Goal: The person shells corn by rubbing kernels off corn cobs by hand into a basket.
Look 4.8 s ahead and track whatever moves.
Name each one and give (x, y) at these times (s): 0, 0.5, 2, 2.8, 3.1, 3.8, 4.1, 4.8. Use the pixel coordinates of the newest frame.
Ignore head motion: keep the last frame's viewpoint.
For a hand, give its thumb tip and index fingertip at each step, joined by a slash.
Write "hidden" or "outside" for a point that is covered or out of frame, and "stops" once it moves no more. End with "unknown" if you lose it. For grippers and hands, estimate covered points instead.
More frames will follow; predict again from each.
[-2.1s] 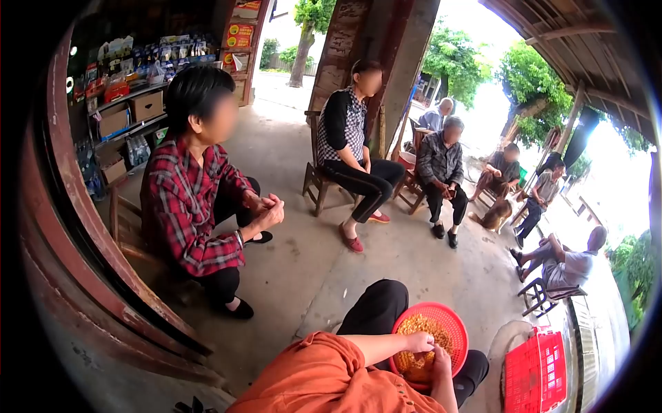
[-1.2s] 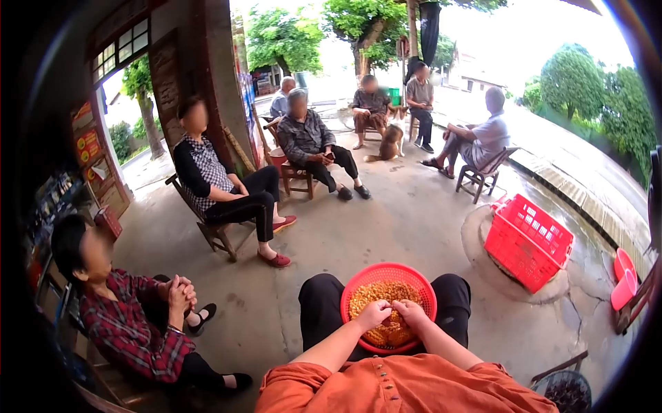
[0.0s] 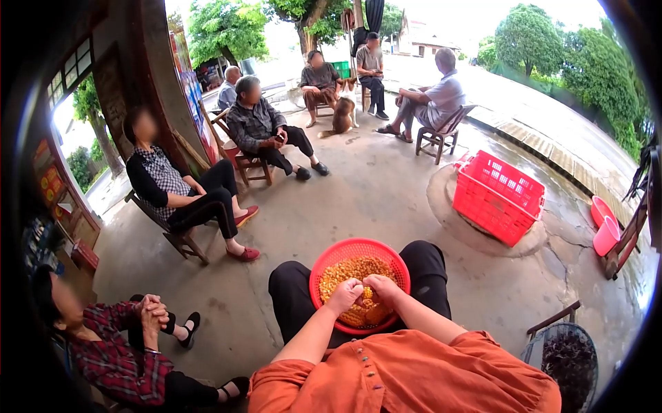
partly shelled corn cob: (366, 292) (365, 286) (360, 276) (366, 282) stops
left hand: (363, 286)/(365, 288) (361, 286)/(365, 282) (356, 279)/(360, 270) (361, 286)/(362, 281) stops

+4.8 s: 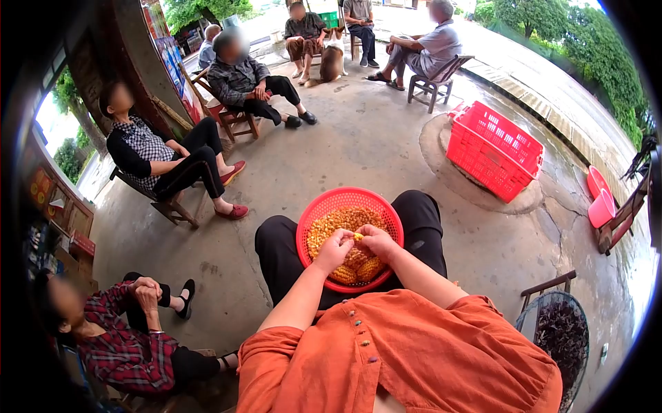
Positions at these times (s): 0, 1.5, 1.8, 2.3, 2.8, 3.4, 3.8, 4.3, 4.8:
left hand: (353, 242)/(354, 236) (344, 233)/(352, 234) (345, 231)/(352, 232) (346, 233)/(347, 228) (342, 237)/(343, 228) (341, 235)/(341, 233) stops
right hand: (357, 240)/(355, 236) (359, 228)/(357, 226) (360, 229)/(358, 224) (355, 234)/(352, 219) (352, 239)/(347, 223) (355, 240)/(350, 230) stops

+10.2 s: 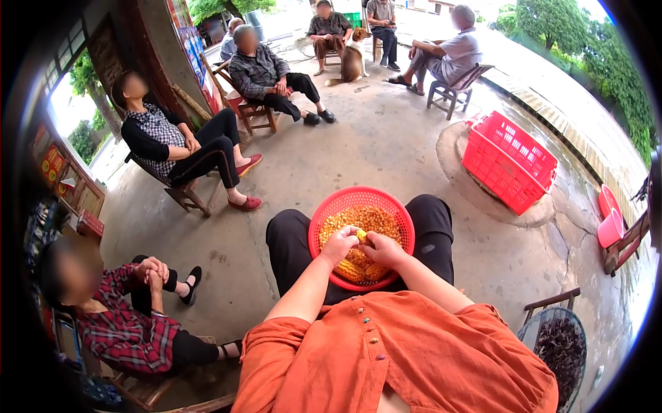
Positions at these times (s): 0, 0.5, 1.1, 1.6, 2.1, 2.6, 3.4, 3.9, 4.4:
right hand: (361, 247)/(369, 244) (362, 246)/(368, 244) (362, 248)/(368, 244) (364, 249)/(366, 245) (361, 247)/(363, 242) (362, 245)/(366, 239) (368, 242)/(366, 239) (372, 238)/(367, 237) (431, 243)/(414, 254)

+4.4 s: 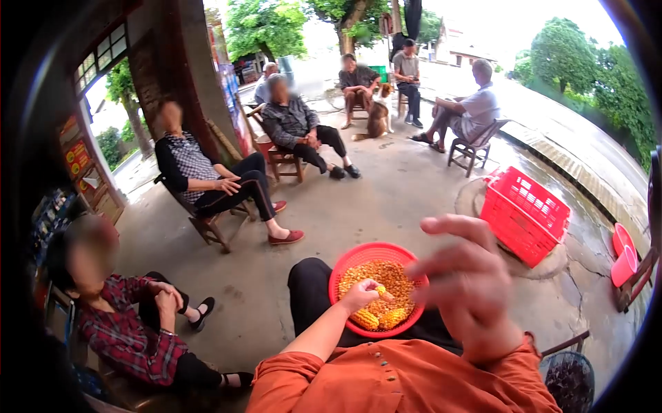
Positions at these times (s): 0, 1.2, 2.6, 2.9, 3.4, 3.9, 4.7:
left hand: (378, 293)/(382, 288) (369, 283)/(370, 279) (379, 287)/(382, 284) (378, 286)/(381, 283) (380, 289)/(380, 286) (376, 289)/(377, 288) (369, 288)/(377, 284)
right hand: (439, 284)/(426, 290) (385, 245)/(382, 244) (378, 299)/(383, 295) (378, 299)/(384, 297) (376, 301)/(381, 297) (376, 302)/(382, 299) (380, 295)/(383, 294)

